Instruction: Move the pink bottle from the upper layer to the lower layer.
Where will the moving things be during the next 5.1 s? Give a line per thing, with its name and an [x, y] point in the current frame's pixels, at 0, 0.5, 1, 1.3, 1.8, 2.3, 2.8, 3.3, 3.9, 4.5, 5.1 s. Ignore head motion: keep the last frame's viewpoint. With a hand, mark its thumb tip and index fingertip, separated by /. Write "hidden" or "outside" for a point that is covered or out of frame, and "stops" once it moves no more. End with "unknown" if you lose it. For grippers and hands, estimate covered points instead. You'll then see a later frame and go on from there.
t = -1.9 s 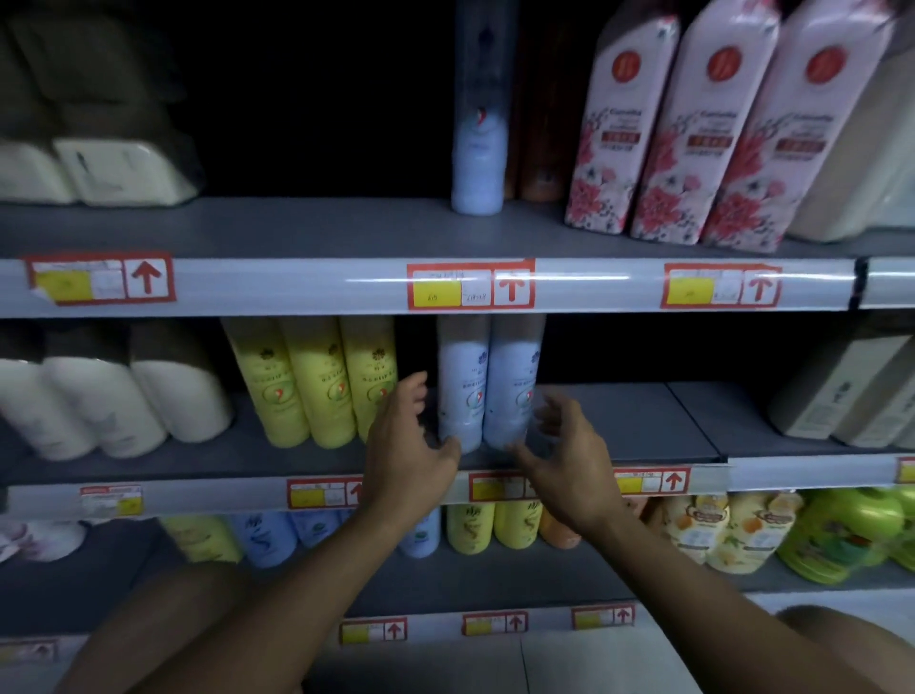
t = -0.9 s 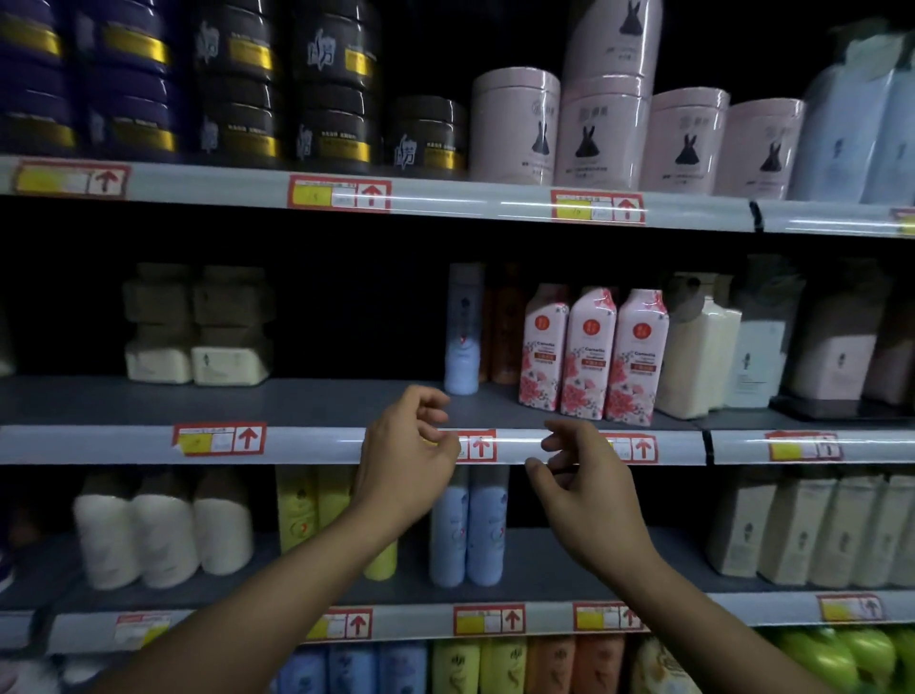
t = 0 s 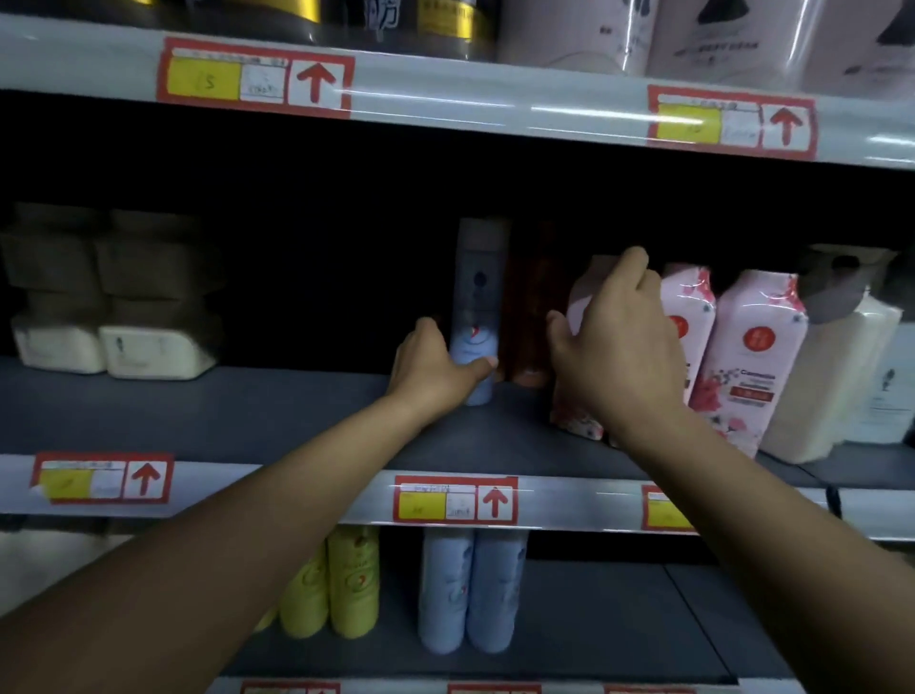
light blue bottle with white cap: [478, 308] [473, 317] [461, 325] [455, 283] [569, 547] outside outside [624, 602] [597, 566] [590, 575] [588, 580]
pink floral pump bottle: [579, 343] [574, 342] [589, 365] [674, 376] [855, 693] outside outside [750, 668] [697, 587] [659, 570] [630, 556]
left hand: [490, 359]/[444, 342] [485, 364]/[454, 347] [485, 391]/[444, 349] [492, 390]/[436, 322] outside/[519, 589] outside outside [647, 632]/[595, 585] [610, 615]/[559, 586] [596, 621]/[546, 615] [579, 619]/[553, 639]
right hand: [561, 311]/[617, 273] [550, 331]/[624, 252] [545, 396]/[613, 325] [605, 407]/[724, 295] outside/[865, 532] outside outside [712, 639]/[730, 601] [662, 559]/[683, 529] [623, 599]/[654, 561] [595, 572]/[623, 550]

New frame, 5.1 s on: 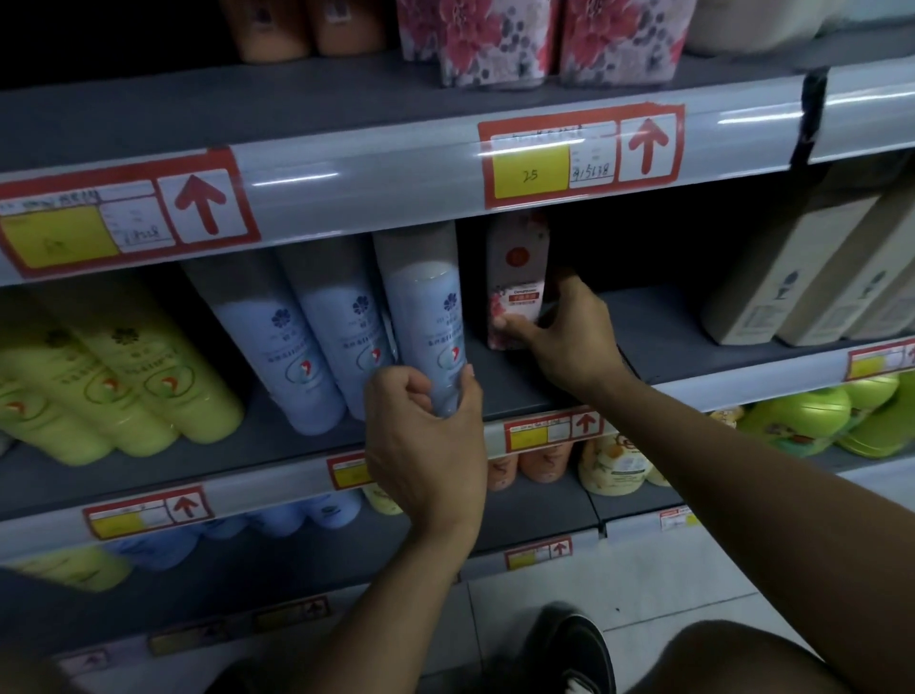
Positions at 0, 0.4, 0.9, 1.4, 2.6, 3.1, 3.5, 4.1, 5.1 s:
light blue bottle with white cap: [426, 312] [412, 306] [412, 331] stops
pink floral pump bottle: [516, 280] [493, 278] [490, 291] stops
pink floral pump bottle: [493, 36] [493, 36] [493, 36] [493, 36] [493, 36] outside outside outside [595, 428]
pink floral pump bottle: [625, 36] [625, 36] [625, 36] [625, 36] [625, 36] outside outside outside [700, 436]
left hand: [464, 369]/[429, 396] [452, 370]/[437, 402] [452, 389]/[440, 426] [432, 371]/[409, 396] outside outside outside unknown
right hand: [497, 319]/[534, 290] [473, 309]/[502, 297] [498, 326]/[520, 304] [556, 343]/[550, 318] outside outside outside unknown

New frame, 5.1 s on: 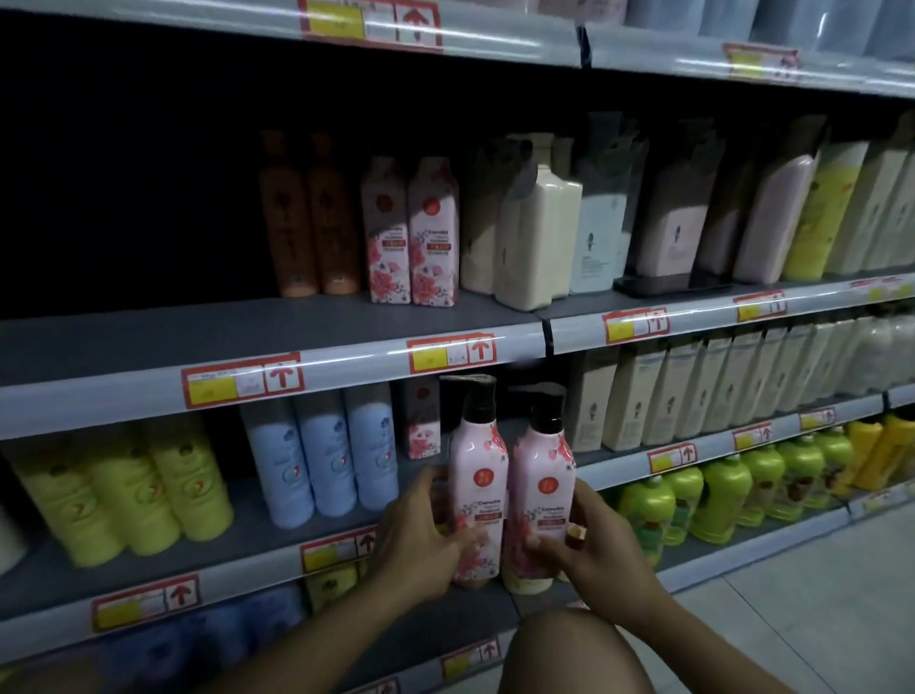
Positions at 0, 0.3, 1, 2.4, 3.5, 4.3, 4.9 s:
pink floral pump bottle: [478, 494] [454, 477] [444, 435] [427, 426] [423, 433] stops
pink floral pump bottle: [540, 498] [525, 477] [495, 425] [460, 404] stops
left hand: [483, 531]/[461, 477] [469, 509]/[439, 469] [456, 462]/[428, 428] [428, 472]/[405, 437] [366, 401]/[360, 370] [375, 305]/[359, 285] [393, 270]/[358, 246]
right hand: [537, 538]/[540, 491] [518, 514]/[526, 475] [488, 451]/[500, 412] [449, 422]/[459, 413] [473, 382]/[479, 391] [443, 302]/[463, 285] [407, 250]/[449, 236]

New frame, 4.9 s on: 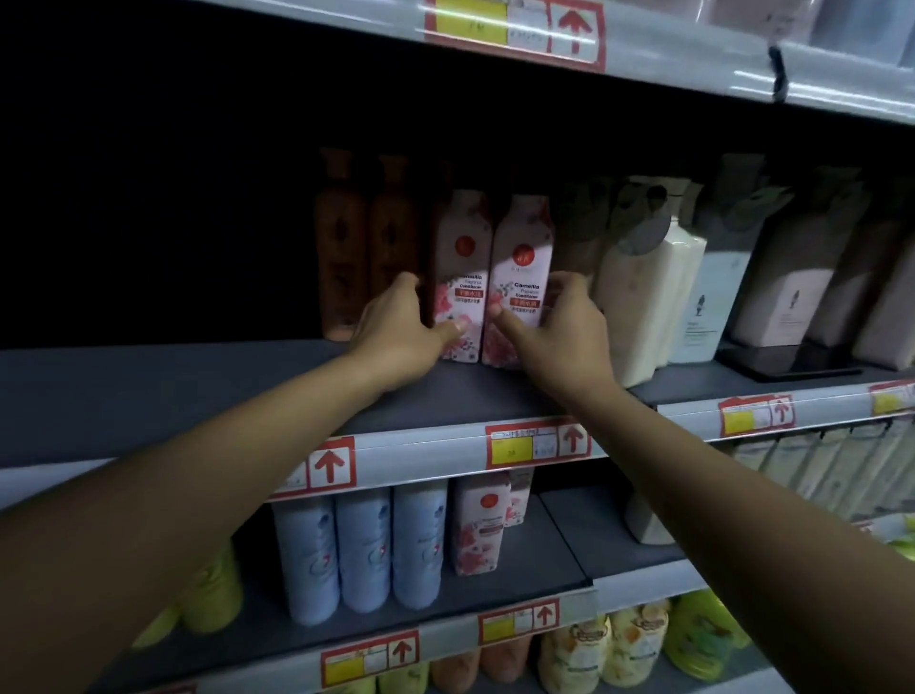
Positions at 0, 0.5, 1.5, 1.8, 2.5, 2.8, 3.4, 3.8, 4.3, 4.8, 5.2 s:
pink floral pump bottle: [460, 278] [462, 280] [463, 280] [504, 308] [608, 485] [602, 586] [581, 624] [563, 536] [549, 511] [535, 508] [535, 508]
pink floral pump bottle: [518, 282] [520, 286] [556, 286] [612, 312] [696, 483] [678, 586] [633, 619] [614, 536] [591, 507] [583, 510] [579, 504]
left hand: [467, 324]/[424, 289] [470, 311]/[432, 308] [454, 354]/[429, 278] [510, 396]/[472, 299] [616, 567]/[591, 482] [612, 645]/[589, 580] [588, 654]/[582, 629] [574, 564]/[551, 525] [551, 544]/[531, 519] [534, 560]/[492, 538] [535, 548]/[457, 506]
right hand: [489, 304]/[538, 288] [495, 303]/[541, 280] [536, 337]/[593, 245] [613, 391]/[677, 270] [717, 577]/[746, 484] [694, 664]/[705, 584] [638, 665]/[647, 604] [617, 564]/[621, 521] [587, 538]/[603, 494] [560, 564]/[592, 503] [540, 564]/[586, 507]

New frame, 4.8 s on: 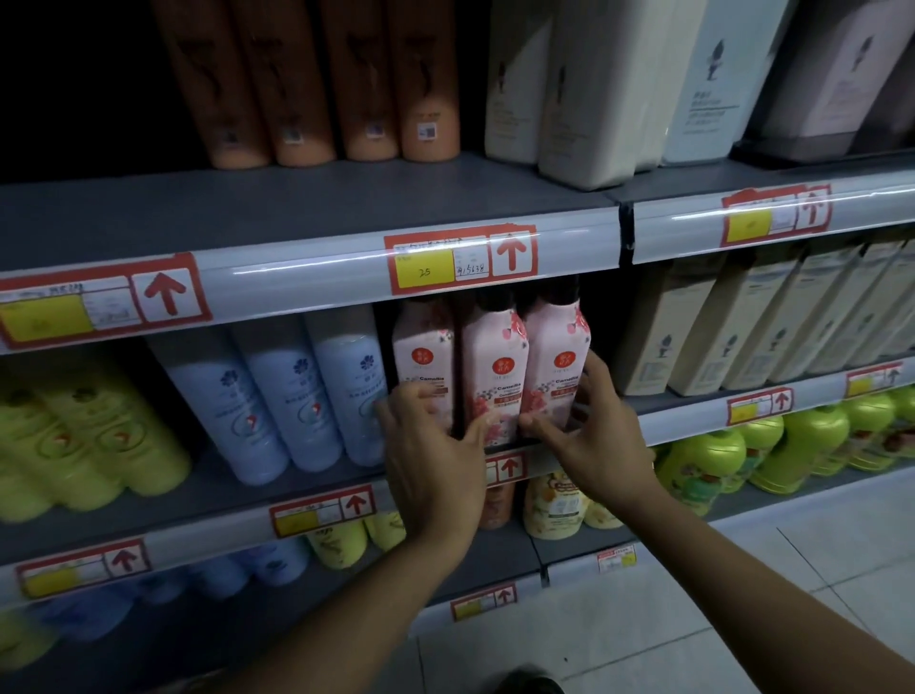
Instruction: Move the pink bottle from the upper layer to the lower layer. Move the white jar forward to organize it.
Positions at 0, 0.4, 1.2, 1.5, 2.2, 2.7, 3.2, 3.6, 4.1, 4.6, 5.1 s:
pink floral pump bottle: [423, 365] [424, 360] [432, 355] [432, 357] [435, 359] [441, 374] stops
pink floral pump bottle: [555, 362] [552, 358] [549, 346] [548, 344] [547, 343] [543, 359] stops
left hand: [490, 414]/[440, 393] [491, 401]/[398, 362] [475, 387]/[424, 377] [461, 384]/[423, 377] [447, 409]/[406, 360] [342, 441]/[348, 428] outside/[13, 534] outside outside outside outside
right hand: [522, 417]/[561, 351] [501, 419]/[557, 357] [497, 402]/[551, 342] [516, 398]/[546, 340] [521, 399]/[580, 359] [408, 417]/[434, 442] [6, 508]/[57, 527] outside outside outside outside

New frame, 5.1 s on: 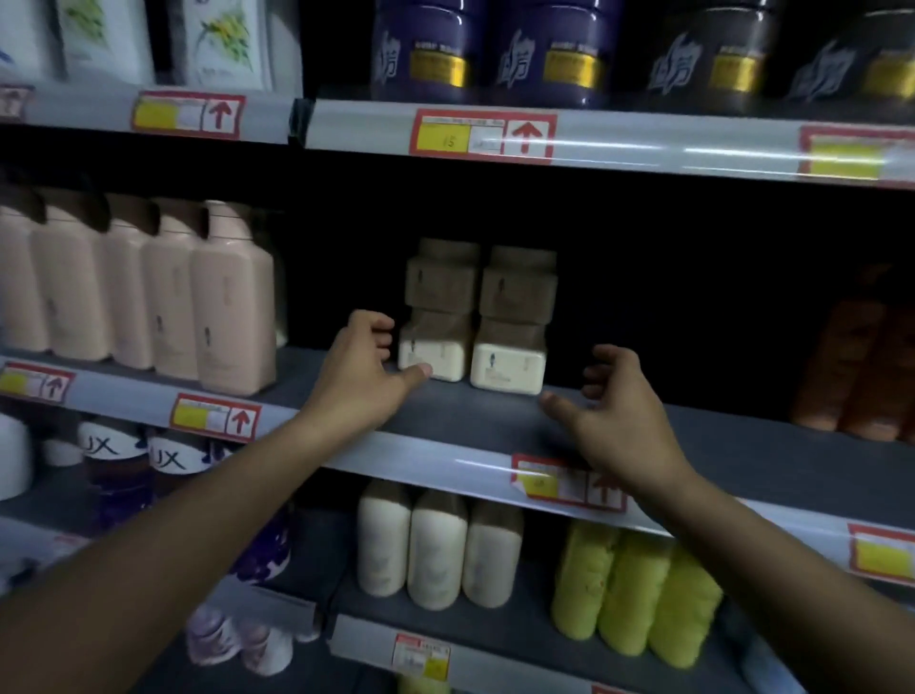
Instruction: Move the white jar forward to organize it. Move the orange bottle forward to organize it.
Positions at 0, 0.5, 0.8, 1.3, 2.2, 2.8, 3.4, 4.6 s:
stack of four white jars: [478, 318] [480, 313] [480, 316] [480, 329] [526, 350] [532, 352] [519, 348] [519, 348]
left hand: [431, 369]/[395, 326] [458, 342]/[421, 347] [453, 349]/[418, 349] [449, 372]/[402, 328] [502, 407]/[443, 295] [481, 412]/[427, 327] [667, 469]/[664, 419] [778, 449]/[792, 445]
right hand: [539, 395]/[592, 349] [486, 355]/[514, 369] [484, 360]/[526, 376] [488, 383]/[544, 348] [548, 421]/[610, 322] [581, 437]/[632, 364] [768, 496]/[784, 456] outside

